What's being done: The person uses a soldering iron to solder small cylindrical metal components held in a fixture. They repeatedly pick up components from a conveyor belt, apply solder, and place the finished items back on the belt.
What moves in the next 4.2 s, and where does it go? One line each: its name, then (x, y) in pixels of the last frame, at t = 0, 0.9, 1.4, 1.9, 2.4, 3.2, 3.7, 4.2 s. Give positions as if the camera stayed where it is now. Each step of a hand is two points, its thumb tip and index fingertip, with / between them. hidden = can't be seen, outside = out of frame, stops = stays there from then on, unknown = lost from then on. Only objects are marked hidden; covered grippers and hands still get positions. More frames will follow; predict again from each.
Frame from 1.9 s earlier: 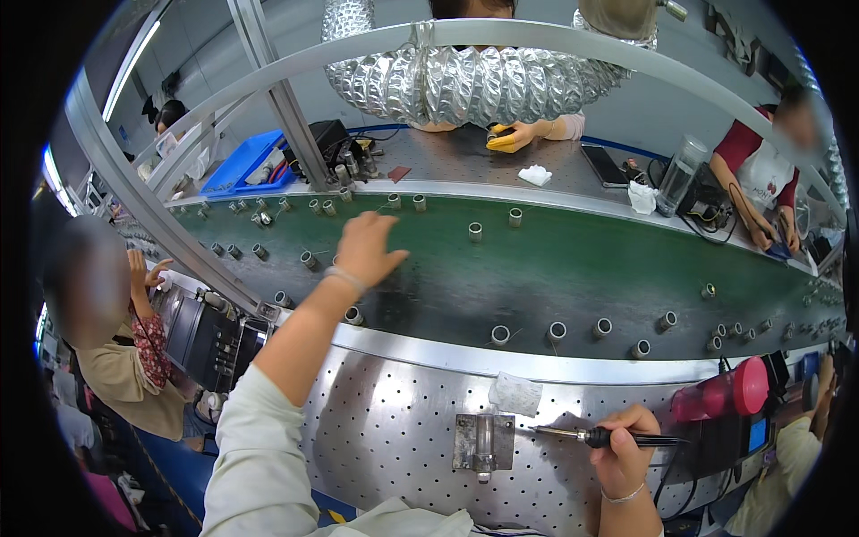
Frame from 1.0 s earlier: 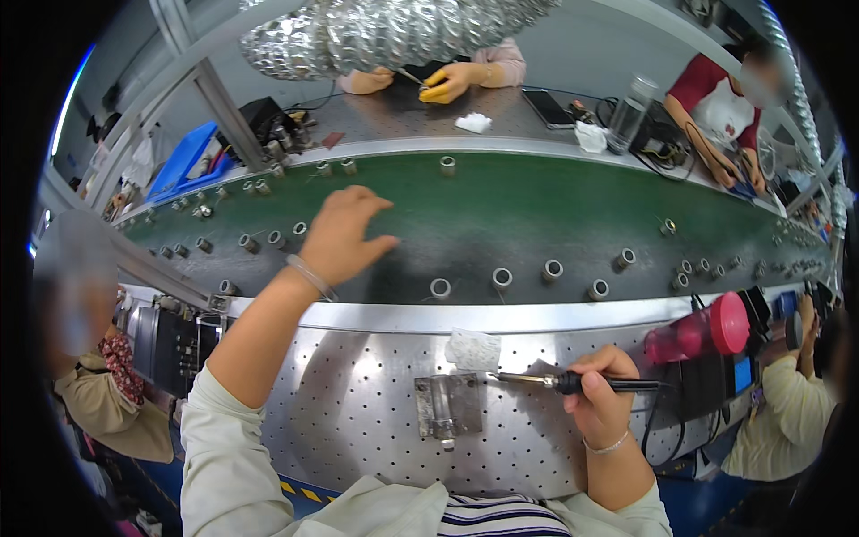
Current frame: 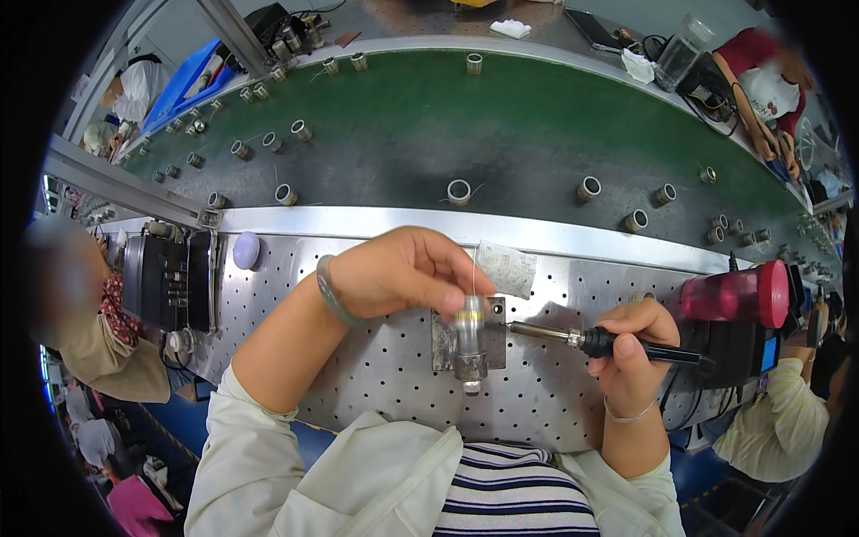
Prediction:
black-handled soldering iron: (599, 342) (582, 358) (580, 356) (581, 357) (582, 359) (597, 350) (594, 359) (586, 361)
small metal cylinder with wire leads: (470, 317) (475, 331) stops
left hand: (461, 310)/(492, 291) (461, 354)/(467, 336) (460, 354)/(464, 338) (472, 335)/(505, 283) (475, 350)/(508, 282) (471, 330)/(503, 268) (468, 349)/(515, 283) (487, 357)/(525, 275)
right hand: (615, 338)/(614, 332) (600, 362)/(601, 340) (598, 364)/(598, 339) (593, 365)/(598, 341) (588, 369)/(599, 342) (618, 350)/(614, 332) (612, 361)/(612, 340) (601, 363)/(603, 344)

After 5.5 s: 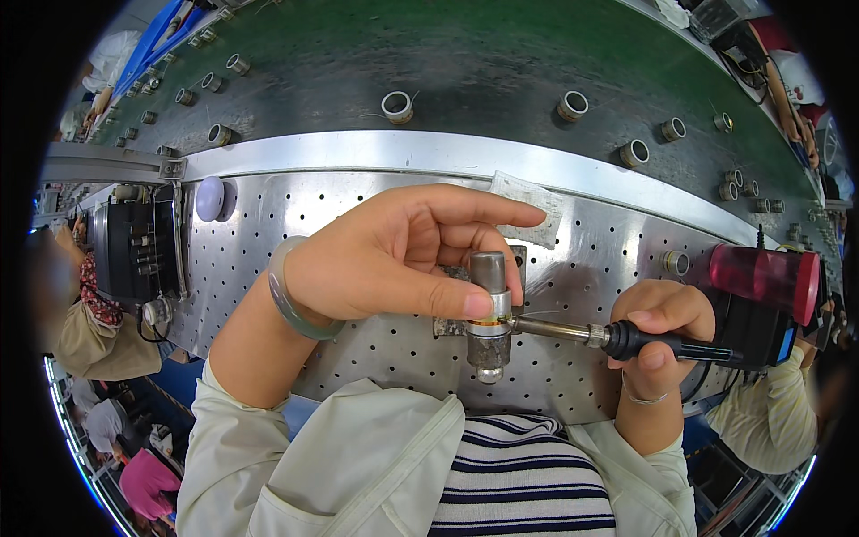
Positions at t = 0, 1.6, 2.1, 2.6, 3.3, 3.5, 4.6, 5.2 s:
black-handled soldering iron: (620, 338) (647, 333) (624, 338) (627, 337) (636, 346) (632, 346) (656, 313) (647, 324)
small metal cylinder with wire leads: (491, 311) (499, 302) (494, 316) (501, 320) (506, 314) (488, 303) (250, 56) (250, 56)
small metal cylinder with wire leads: (572, 105) (572, 105) (572, 105) (572, 105) (572, 105) (572, 105) (522, 89) (501, 303)
left hand: (491, 312)/(535, 216) (482, 307)/(545, 212) (472, 314)/(538, 213) (477, 318)/(547, 210) (478, 313)/(544, 204) (468, 304)/(529, 193) (525, 106)/(532, 68) (484, 298)/(519, 253)
right hand: (633, 358)/(644, 319) (676, 339)/(667, 316) (642, 341)/(645, 319) (645, 338)/(647, 319) (653, 353)/(655, 328) (658, 348)/(654, 325) (673, 308)/(672, 302) (673, 319)/(666, 310)

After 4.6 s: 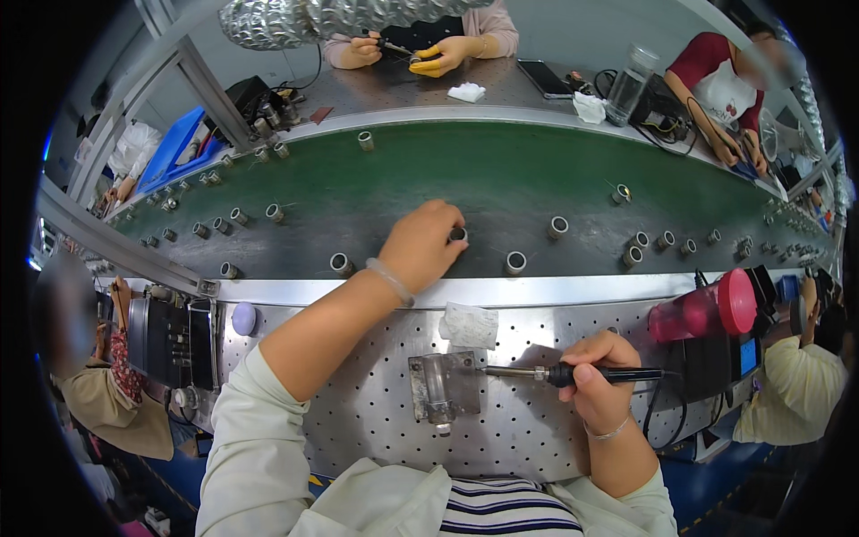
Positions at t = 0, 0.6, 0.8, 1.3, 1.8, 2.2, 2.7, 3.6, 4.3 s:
black-handled soldering iron: (562, 375) (551, 383) (543, 393) stops
small metal cylinder with wire leads: (458, 236) (436, 380) (437, 383) (436, 379) (436, 378) (436, 381) (436, 381) (444, 383) (444, 384)
left hand: (462, 248)/(464, 217) (430, 380)/(455, 352) (436, 391)/(454, 350) (434, 403)/(433, 385) (432, 404)/(432, 388) (435, 389)/(466, 348) (442, 395)/(470, 330) stops
right hand: (574, 368)/(577, 365) (567, 375)/(567, 371) (556, 390)/(559, 378) (551, 396)/(554, 376) (552, 397)/(556, 377) (549, 398)/(555, 379) (548, 400)/(554, 380) (556, 391)/(559, 373) (556, 397)/(558, 372)

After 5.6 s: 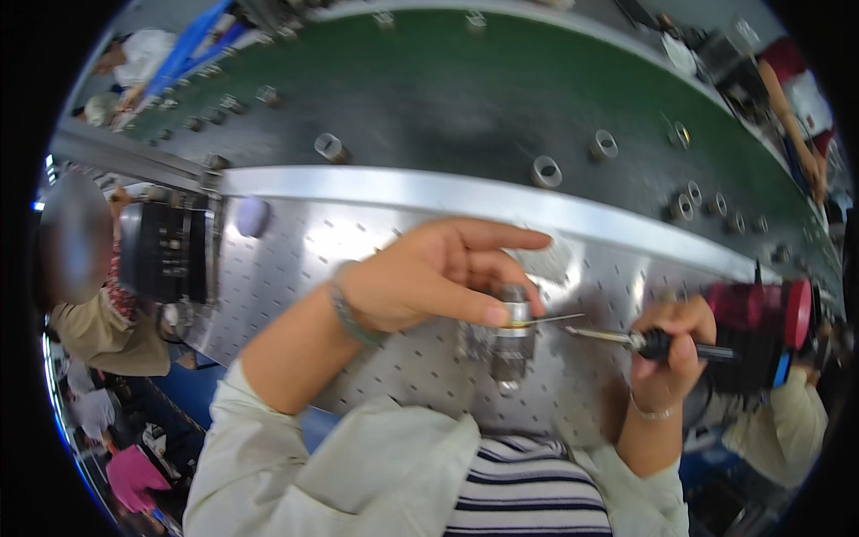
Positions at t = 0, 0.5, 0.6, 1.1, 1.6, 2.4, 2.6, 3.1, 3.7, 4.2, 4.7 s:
black-handled soldering iron: (654, 344) (648, 325) (650, 325) (677, 323) (658, 318) (796, 384) (778, 397) (664, 375) outside hidden (749, 432)
small metal cylinder with wire leads: (514, 318) (311, 81) (308, 82) (288, 84) stops
small metal cylinder with wire leads: (604, 144) (604, 144) (604, 144) (607, 139) (512, 283) (504, 303) (501, 308) (494, 321) (511, 328) (523, 338) (498, 335)
left hand: (499, 323)/(546, 244) (328, 88)/(317, 70) (353, 79)/(339, 50) (598, 155)/(604, 126) (481, 281)/(486, 265) (438, 259)/(467, 243) (451, 275)/(487, 260) (461, 297)/(474, 262) (474, 310)/(502, 267) (489, 319)/(521, 279) (480, 319)/(517, 281)
right hand: (684, 341)/(670, 331) (677, 320)/(664, 313) (680, 321)/(666, 317) (703, 317)/(690, 317) (672, 304)/(665, 316) (793, 405)/(786, 394) (775, 414)/(773, 404) (672, 385)/(659, 382) outside unknown

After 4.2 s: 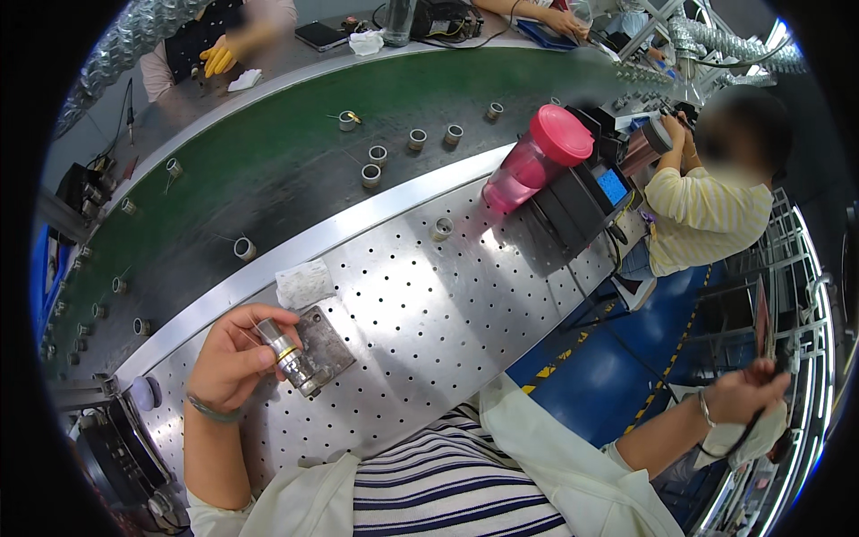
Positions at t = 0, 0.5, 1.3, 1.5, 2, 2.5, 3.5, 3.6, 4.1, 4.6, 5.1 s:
black-handled soldering iron: (778, 369) (550, 262) (385, 312) (376, 314) (376, 318) (384, 314) (382, 318) (382, 318) (383, 300) (374, 308) (373, 311)
small metal cylinder with wire leads: (285, 350) (270, 361) (268, 351) (270, 351) (272, 350) (274, 351) (267, 351) (267, 350) (267, 352) (279, 353) (275, 353)
left hand: (274, 355)/(290, 316) (275, 359)/(286, 319) (291, 365)/(277, 330) (292, 367)/(279, 343) (294, 374)/(279, 360) (294, 375)/(276, 363) (283, 355)/(287, 292) (287, 358)/(285, 289) (282, 366)/(284, 285) (289, 366)/(291, 294) (287, 367)/(290, 294)
right hand: (786, 379)/(778, 369) (590, 267)/(578, 248) (392, 302)/(394, 286) (383, 305)/(384, 289) (388, 317)/(381, 291) (395, 316)/(390, 290) (391, 323)/(383, 296) (391, 323)/(384, 295) (394, 291)/(391, 273) (384, 303)/(382, 284) (384, 309)/(381, 286)

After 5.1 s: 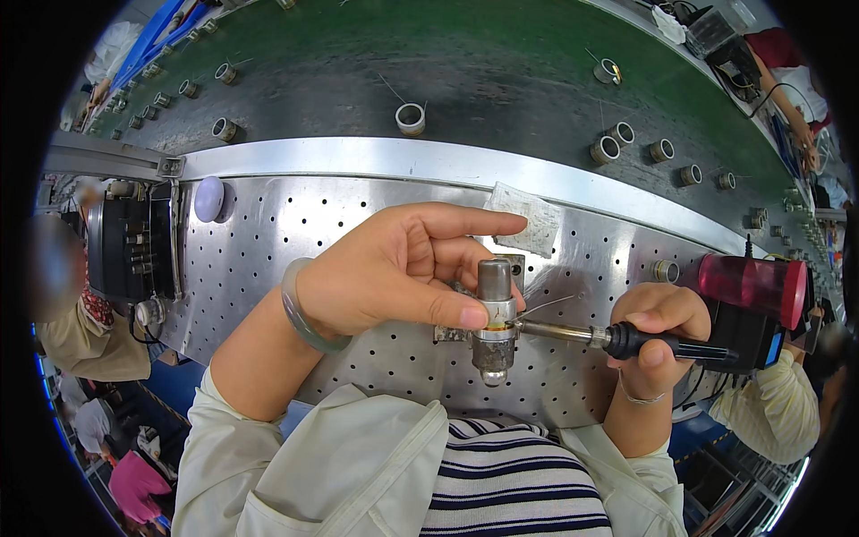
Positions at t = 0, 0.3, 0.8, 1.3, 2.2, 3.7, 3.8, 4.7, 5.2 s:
black-handled soldering iron: (621, 340) (622, 342) (620, 347) (618, 345) (664, 321) (665, 317) (668, 311) (670, 324) (644, 326)
small metal cylinder with wire leads: (497, 318) (499, 318) (499, 318) (498, 319) (263, 45) (253, 45) stops
small metal cylinder with wire leads: (605, 149) (605, 149) (605, 149) (605, 149) (605, 149) (605, 149) (605, 149) (496, 247) (506, 310)
left hand: (479, 327)/(515, 226) (481, 324)/(517, 226) (496, 334)/(521, 226) (493, 334)/(518, 226) (282, 51)/(271, 38) (412, 47)/outside (533, 119)/(546, 61) (480, 252)/(510, 228) (494, 314)/(520, 203)
right hand: (642, 354)/(644, 320) (642, 355)/(646, 322) (635, 361)/(642, 327) (634, 358)/(641, 322) (696, 325)/(682, 305) (688, 316)/(681, 308) (689, 308)/(683, 303) (701, 323)/(684, 311) (676, 323)/(660, 309)

